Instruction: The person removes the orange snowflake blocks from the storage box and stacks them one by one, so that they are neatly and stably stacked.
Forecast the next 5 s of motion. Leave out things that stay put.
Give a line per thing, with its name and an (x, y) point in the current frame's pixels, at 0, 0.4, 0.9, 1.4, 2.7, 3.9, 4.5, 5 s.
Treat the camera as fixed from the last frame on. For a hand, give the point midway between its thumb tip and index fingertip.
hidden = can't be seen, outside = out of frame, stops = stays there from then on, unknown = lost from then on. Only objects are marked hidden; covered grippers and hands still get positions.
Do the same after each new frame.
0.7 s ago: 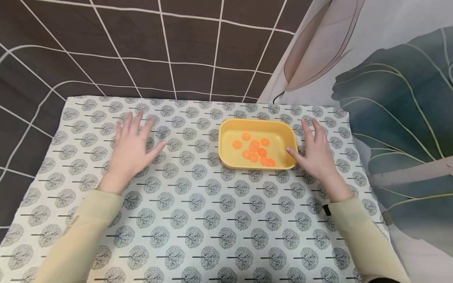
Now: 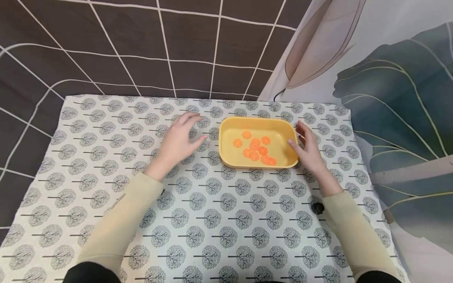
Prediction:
orange snowflake block: (237, 143) (237, 143) (237, 143) (237, 143) (239, 142) (240, 136) (209, 136) (200, 147)
left hand: (207, 126) (230, 130) (245, 134) (248, 142) (241, 143) (244, 133) (210, 132) (202, 143)

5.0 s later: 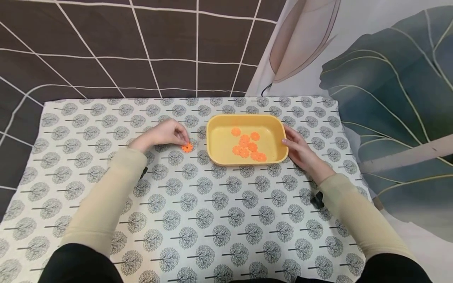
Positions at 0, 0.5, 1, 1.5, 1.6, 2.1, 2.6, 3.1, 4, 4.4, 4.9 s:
left hand: (189, 143) (189, 145) (189, 142) (203, 130) (207, 127) (230, 125) (239, 130) (241, 131) (237, 136) stops

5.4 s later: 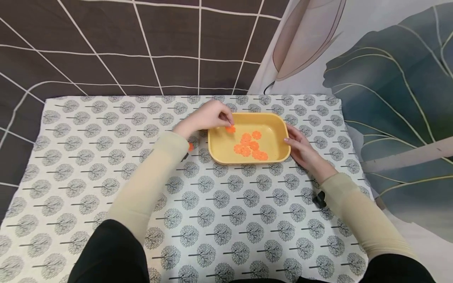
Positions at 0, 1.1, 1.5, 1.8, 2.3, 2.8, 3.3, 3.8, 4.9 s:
orange snowflake block: (230, 129) (190, 142) (188, 146) stops
left hand: (235, 125) (192, 137) (189, 141) (189, 142) (190, 143) (190, 136) (209, 125) (235, 131) (245, 148)

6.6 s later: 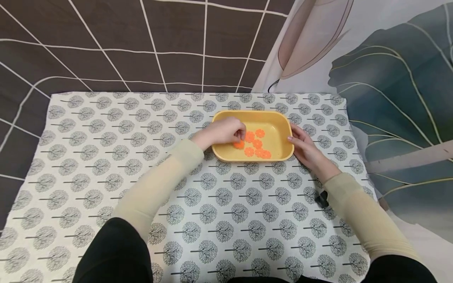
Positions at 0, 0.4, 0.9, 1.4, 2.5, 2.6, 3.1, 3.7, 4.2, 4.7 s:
orange snowflake block: (239, 145) (233, 132) (206, 127) (193, 141) stops
left hand: (245, 140) (236, 128) (206, 122) (194, 135) (192, 140) (192, 139) (194, 132) (224, 120) (245, 131) (254, 142)

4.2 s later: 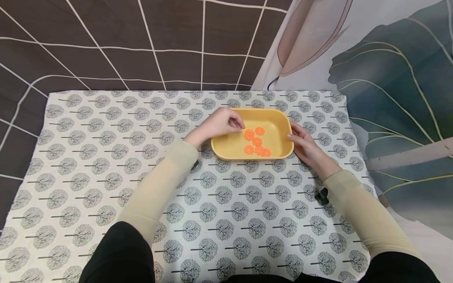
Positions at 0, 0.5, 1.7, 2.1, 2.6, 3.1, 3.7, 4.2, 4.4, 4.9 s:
orange snowflake block: (249, 149) (249, 149) (249, 150) (247, 149) (244, 140) (225, 131) (196, 135) (191, 142) stops
left hand: (245, 129) (253, 140) (252, 149) (252, 145) (248, 134) (226, 126) (196, 130) (190, 137) stops

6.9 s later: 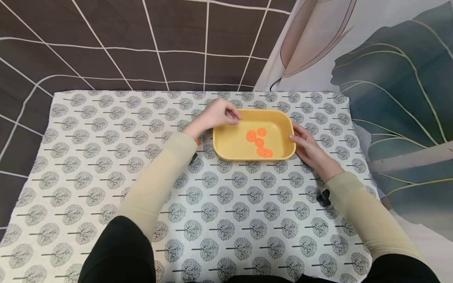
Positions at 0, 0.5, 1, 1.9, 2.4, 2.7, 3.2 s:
orange snowflake block: (251, 137) (251, 137) (251, 137) (251, 136) (251, 136) (250, 136) (245, 128)
left hand: (242, 120) (254, 128) (257, 134) (256, 135) (255, 135) (255, 133) (248, 124)

